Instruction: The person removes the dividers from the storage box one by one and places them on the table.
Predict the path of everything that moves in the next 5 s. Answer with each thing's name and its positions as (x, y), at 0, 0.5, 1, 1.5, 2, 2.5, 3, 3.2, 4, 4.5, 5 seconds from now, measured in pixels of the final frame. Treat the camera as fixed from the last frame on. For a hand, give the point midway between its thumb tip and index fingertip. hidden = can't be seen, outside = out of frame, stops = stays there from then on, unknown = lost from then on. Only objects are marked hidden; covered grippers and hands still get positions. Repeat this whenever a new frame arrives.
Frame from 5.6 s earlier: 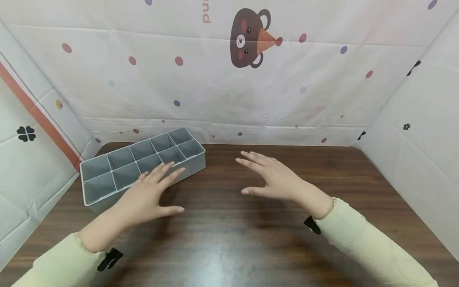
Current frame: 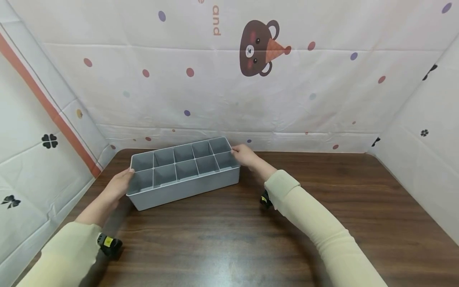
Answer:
gray compartment storage box: (184, 172) (192, 171) (199, 170) (208, 170) (218, 169) (227, 169) (234, 168) (235, 168) (241, 166) stops
left hand: (127, 168) (139, 164) (147, 162) (159, 160) (170, 157) (180, 155) unknown
right hand: (231, 149) (241, 151) (248, 153) (258, 154) (268, 155) (277, 156) (284, 156) (286, 157) (290, 155) (291, 153) (279, 156)

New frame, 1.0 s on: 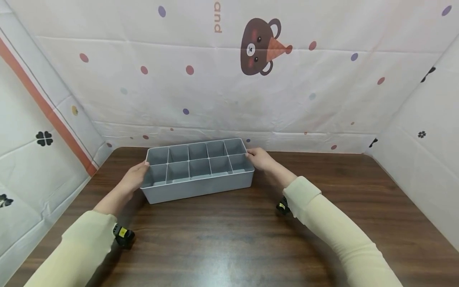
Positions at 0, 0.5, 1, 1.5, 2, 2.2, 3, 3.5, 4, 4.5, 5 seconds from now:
gray compartment storage box: (198, 170) (207, 169) (217, 169) (226, 168) (233, 168) (234, 168) (240, 166) stops
gray square divider: (230, 163) (230, 163) (230, 163) (230, 163) (230, 163) (230, 163) (230, 163) (230, 163) (230, 163) (271, 166) (272, 167)
left hand: (145, 161) (157, 159) (168, 156) (178, 154) unknown
right hand: (247, 152) (257, 154) (267, 155) (276, 156) (283, 156) (285, 156) (290, 155) (291, 153) (279, 156) (271, 165) (273, 169)

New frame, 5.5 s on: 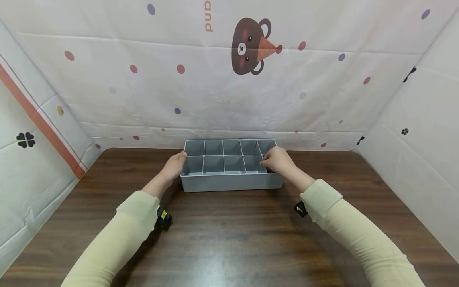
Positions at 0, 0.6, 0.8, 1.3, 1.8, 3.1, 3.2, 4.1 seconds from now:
right hand: (266, 168) (265, 167) (266, 166) (266, 163) (266, 161) (267, 155) (267, 155) (270, 152)

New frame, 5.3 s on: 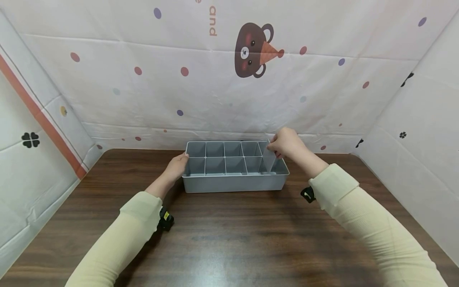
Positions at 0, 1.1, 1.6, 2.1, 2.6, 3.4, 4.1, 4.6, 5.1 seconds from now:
gray square divider: (270, 155) (246, 164) (229, 186) (217, 206) (210, 213) (207, 212) (205, 215) stops
right hand: (273, 150) (250, 153) (229, 174) (213, 195) (206, 203) (205, 207) (203, 211) (202, 212) (209, 180)

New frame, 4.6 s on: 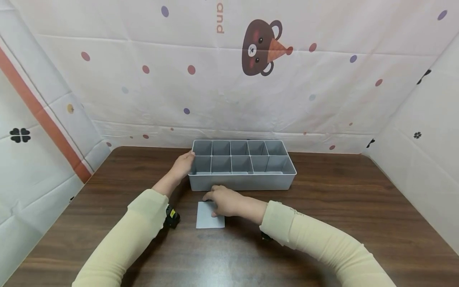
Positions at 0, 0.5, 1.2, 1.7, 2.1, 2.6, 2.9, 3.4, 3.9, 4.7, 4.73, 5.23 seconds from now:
right hand: (208, 211) (215, 179) (252, 159) (253, 170) (255, 169) (256, 169) (255, 168) (256, 167) (255, 166) (257, 161) stops

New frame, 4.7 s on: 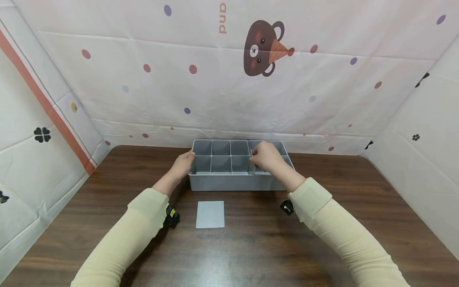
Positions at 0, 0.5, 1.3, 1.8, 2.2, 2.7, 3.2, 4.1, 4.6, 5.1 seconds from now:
gray square divider: (252, 163) (252, 161) (252, 159) (252, 159) (252, 157) (253, 157) (254, 156) (253, 154) (248, 163) (246, 189)
right hand: (258, 161) (257, 160) (257, 159) (257, 157) (258, 156) (260, 153) (264, 151) (260, 143) (252, 153) (246, 176)

